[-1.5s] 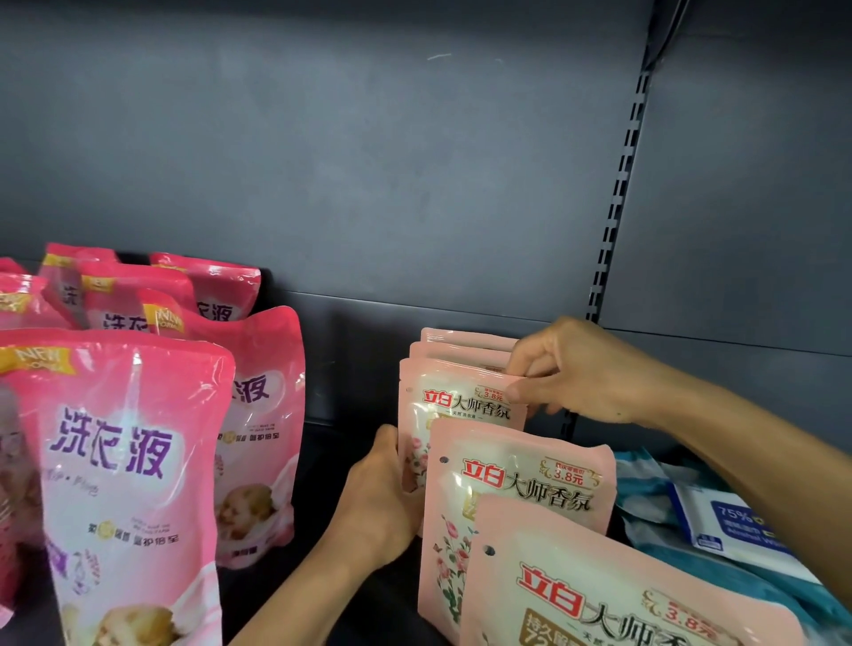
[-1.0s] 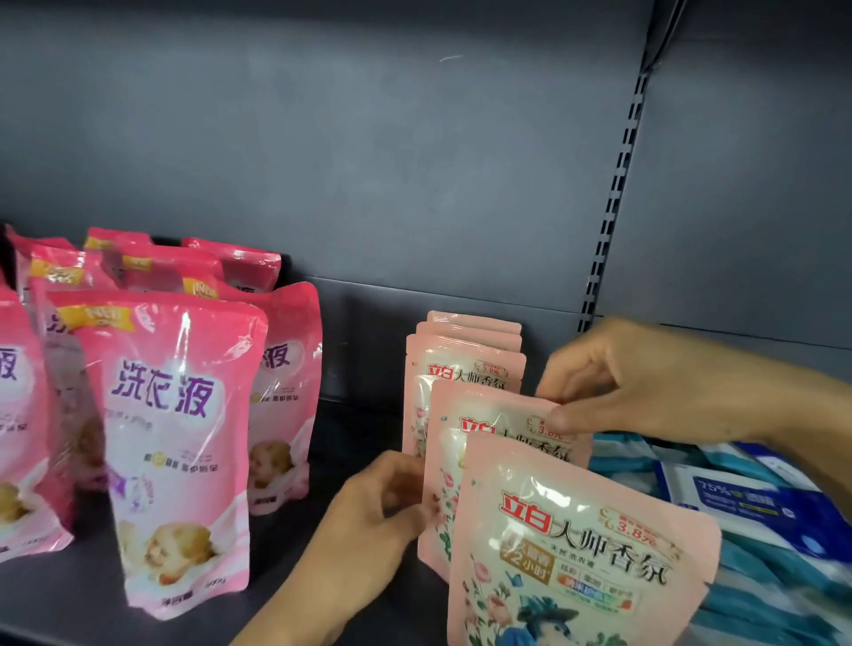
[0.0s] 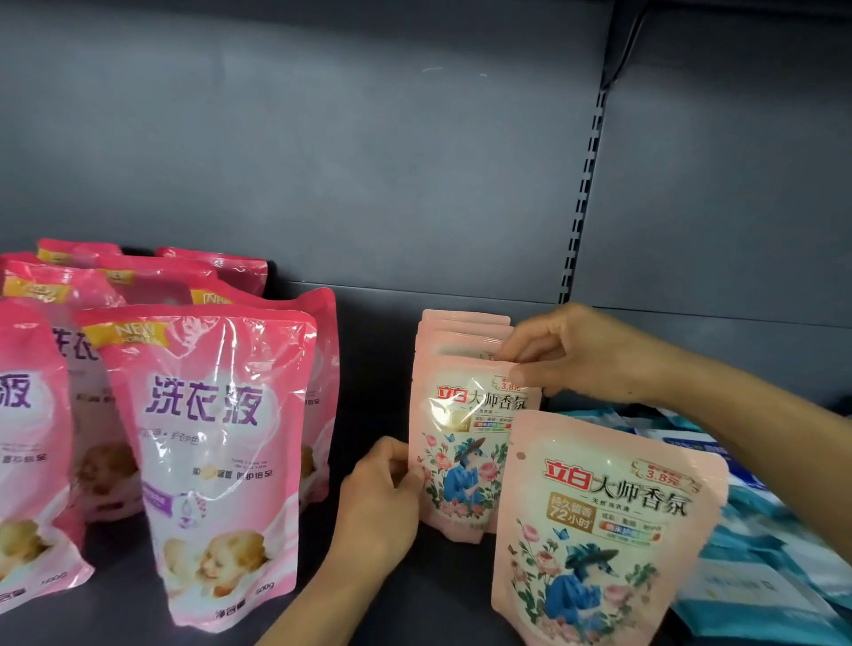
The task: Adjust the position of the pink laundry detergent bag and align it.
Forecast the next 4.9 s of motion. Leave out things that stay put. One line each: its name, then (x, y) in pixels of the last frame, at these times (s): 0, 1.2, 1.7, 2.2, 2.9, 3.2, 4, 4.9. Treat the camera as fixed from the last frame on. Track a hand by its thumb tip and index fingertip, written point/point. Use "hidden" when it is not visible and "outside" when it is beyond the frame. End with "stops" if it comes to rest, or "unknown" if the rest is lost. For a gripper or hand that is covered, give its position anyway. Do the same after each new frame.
small peach detergent pouch: (599, 535) (491, 509) (482, 495) (473, 487) (480, 505) stops
small peach detergent pouch: (469, 448) (463, 389) stops
left hand: (415, 460)/(423, 456) (428, 598)/(421, 540) (393, 571)/(399, 580) (376, 580)/(385, 578) (402, 530)/(360, 396) (352, 487)/(362, 359) (350, 360)/(369, 302) (413, 310)/(423, 305)
right hand: (505, 378)/(491, 370) (520, 493)/(550, 441) (513, 582)/(497, 566) (513, 588)/(502, 580) (574, 410)/(571, 374) (471, 375)/(458, 366) (481, 297)/(477, 305) (485, 356)/(484, 353)

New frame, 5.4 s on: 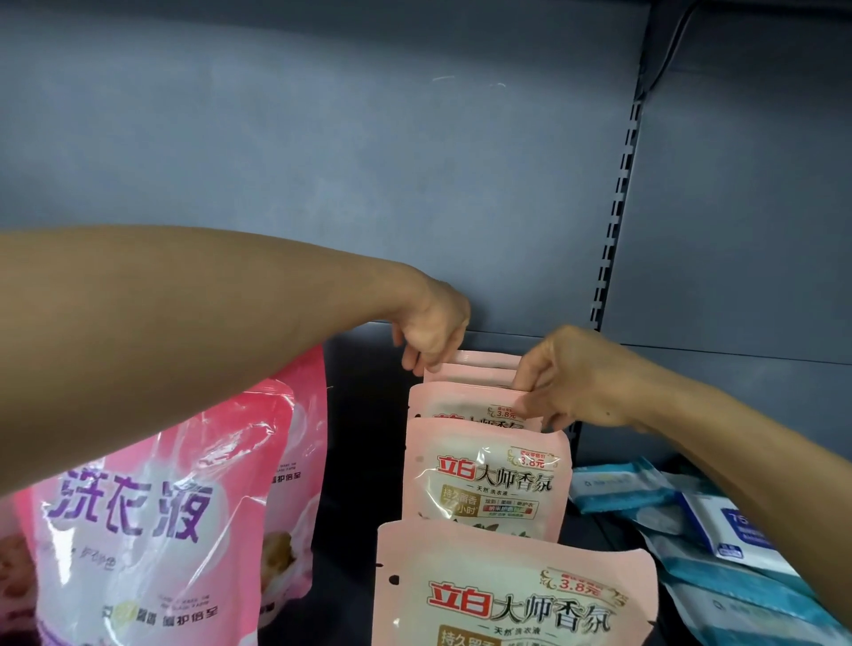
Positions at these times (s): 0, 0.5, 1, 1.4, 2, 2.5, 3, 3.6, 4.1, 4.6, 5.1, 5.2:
small peach detergent pouch: (513, 613) (513, 613) (513, 613) (513, 613) (513, 613) (513, 613) (492, 595) (481, 590) (479, 587) outside stops
bright pink detergent pouch: (146, 553) (146, 553) (146, 553) (146, 553) (146, 553) (146, 553) (146, 553) (146, 553) (146, 553) (146, 553) (206, 556) (206, 554)
left hand: (427, 357)/(432, 368) (433, 352)/(431, 358) (425, 345)/(431, 352) (423, 338)/(429, 353) (440, 315)/(449, 304) outside/(472, 466) outside/(382, 623) outside outside outside outside/(129, 602) outside/(126, 621)
right hand: (506, 413)/(507, 410) (503, 414)/(508, 414) (535, 377)/(535, 369) (521, 390)/(525, 384) (557, 342)/(550, 316) (696, 627)/(653, 587) outside outside outside outside outside outside

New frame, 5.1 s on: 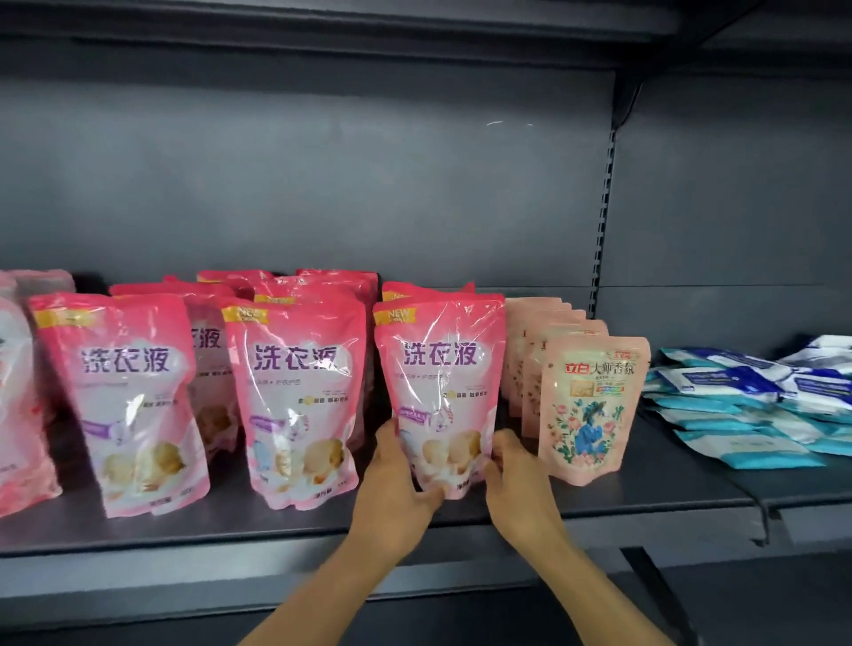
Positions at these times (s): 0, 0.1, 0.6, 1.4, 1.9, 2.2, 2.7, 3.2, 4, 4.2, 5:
bright pink detergent pouch: (298, 402) (298, 402) (298, 402) (298, 402) (308, 402) (314, 400) (314, 399) (314, 397) (315, 397) (306, 396) (301, 399)
left hand: (447, 486)/(413, 419) (446, 484)/(413, 428) (450, 477)/(411, 419) (350, 525)/(321, 460) (279, 443)/(251, 394) (243, 437)/(258, 438) (238, 442)/(242, 453) (242, 445)/(253, 443) (296, 489)/(263, 440) (293, 487)/(238, 408) (380, 275)/(395, 257)
right hand: (491, 460)/(482, 459) (491, 456)/(485, 461) (492, 451)/(485, 454) (452, 485)/(458, 421) (360, 448)/(343, 450) (360, 454)/(343, 456) (370, 447)/(360, 464) (362, 449)/(350, 459) (359, 459)/(341, 457) (367, 442)/(361, 411) (494, 267)/(475, 254)

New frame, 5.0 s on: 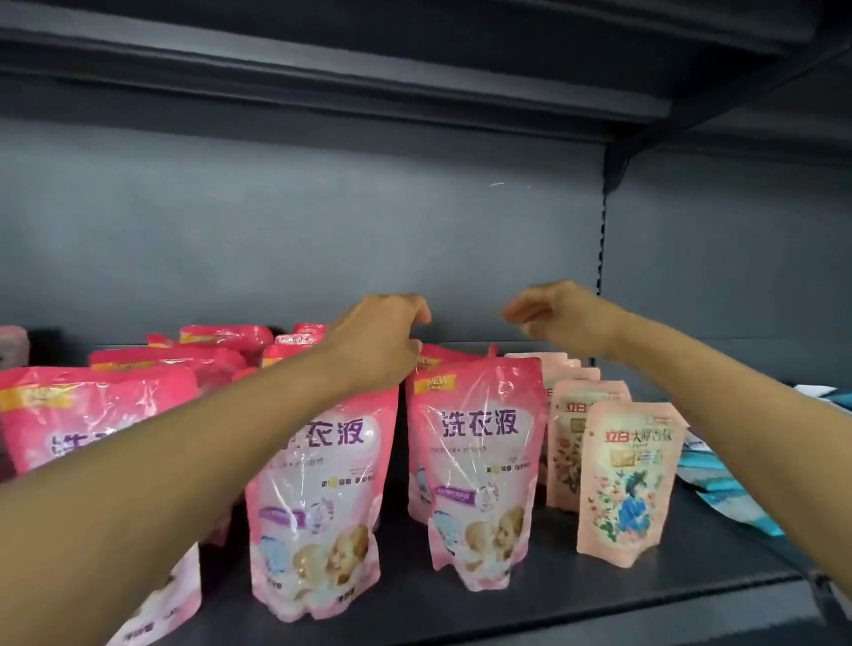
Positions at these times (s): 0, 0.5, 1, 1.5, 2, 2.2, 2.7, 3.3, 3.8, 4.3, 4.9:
bright pink detergent pouch: (433, 360) (458, 356) (456, 356) (441, 353) stops
bright pink detergent pouch: (100, 446) (100, 446) (100, 446) (100, 446) (100, 446) (100, 446) (100, 446) (100, 446) (100, 446) (108, 498) (122, 493)
left hand: (411, 339)/(424, 319) (416, 349)/(416, 351) (418, 344)/(421, 349) (458, 321)/(458, 292) (540, 559)/(455, 472) (549, 545)/(427, 461) (525, 552)/(431, 478) (461, 608)/(394, 498) outside/(66, 629) (160, 607)/(39, 504) (187, 601)/(85, 548)
right hand: (526, 329)/(502, 315) (475, 355)/(493, 353) (483, 352)/(492, 355) (500, 323)/(492, 327) (494, 360)/(496, 364) (495, 357)/(496, 369) (496, 355)/(495, 369) (462, 395)/(451, 370) (248, 542)/(242, 495) (159, 362)/(172, 350) (183, 360)/(173, 391)

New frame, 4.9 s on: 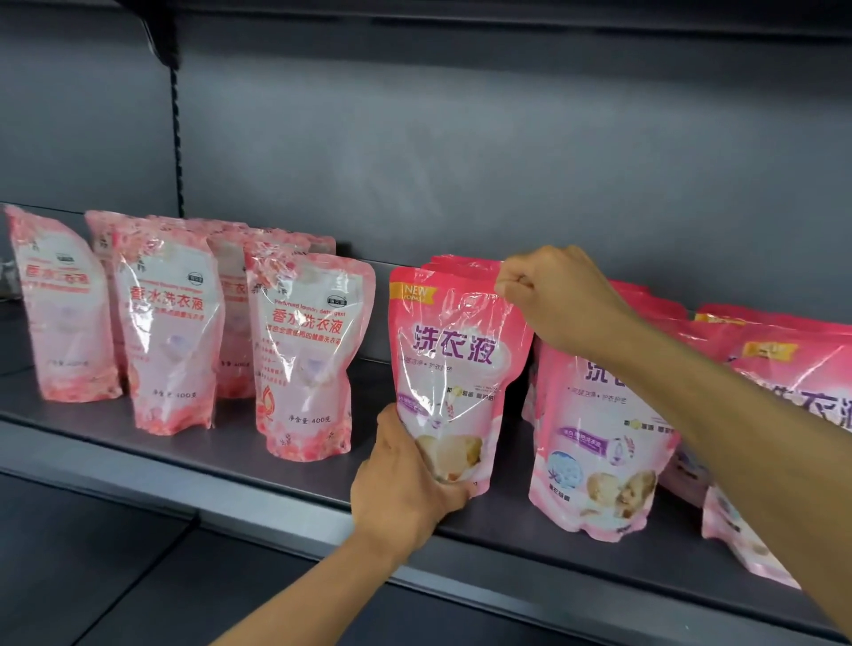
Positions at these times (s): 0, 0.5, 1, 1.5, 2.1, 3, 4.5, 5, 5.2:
pale pink floral detergent pouch: (306, 356) (306, 356) (312, 353) (321, 352) (316, 356) (280, 348) stops
pale pink floral detergent pouch: (170, 330) (170, 330) (170, 330) (170, 330) (170, 330) (177, 328) (193, 330) stops
pale pink floral detergent pouch: (67, 309) (67, 309) (67, 309) (67, 309) (67, 309) (67, 309) (78, 304) (91, 313) (85, 312)
left hand: (482, 482)/(410, 416) (431, 484)/(367, 383) (327, 432)/(252, 351) (334, 438)/(281, 367) (310, 452)/(264, 358) (181, 420)/(143, 336) (74, 380)/(47, 296) (78, 389)/(52, 322) (67, 395)/(52, 318)
right hand: (509, 280)/(512, 306) (456, 279)/(462, 236) (327, 262)/(337, 243) (343, 244)/(345, 261) (328, 244)/(322, 233) (215, 242)/(224, 243) (86, 225)/(70, 237) (114, 225)/(109, 236) (71, 214)/(85, 223)

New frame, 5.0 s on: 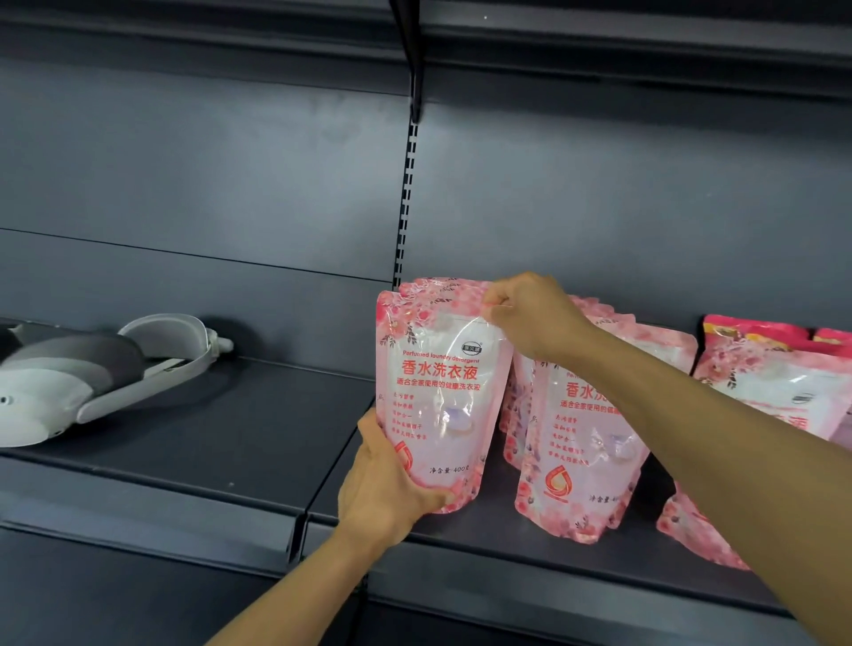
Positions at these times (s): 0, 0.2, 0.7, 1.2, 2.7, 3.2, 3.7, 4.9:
pale pink floral detergent pouch: (439, 402) (440, 402) (438, 402) (435, 407) (450, 416) stops
pale pink floral detergent pouch: (459, 309) (459, 309) (459, 309) (459, 309) (450, 306) (446, 301) (449, 304) (457, 328)
pale pink floral detergent pouch: hidden hidden hidden hidden (442, 282) (442, 282) (442, 282) (456, 296)
left hand: (461, 495)/(396, 414) (459, 505)/(400, 409) (390, 361)/(409, 368) (381, 352)/(408, 352) unknown
right hand: (504, 310)/(507, 324) (473, 301)/(469, 308) (479, 315)/(473, 309) (500, 304)/(501, 351) (482, 304)/(476, 303) (479, 300)/(483, 301) (480, 306)/(480, 300) (483, 299)/(494, 284)

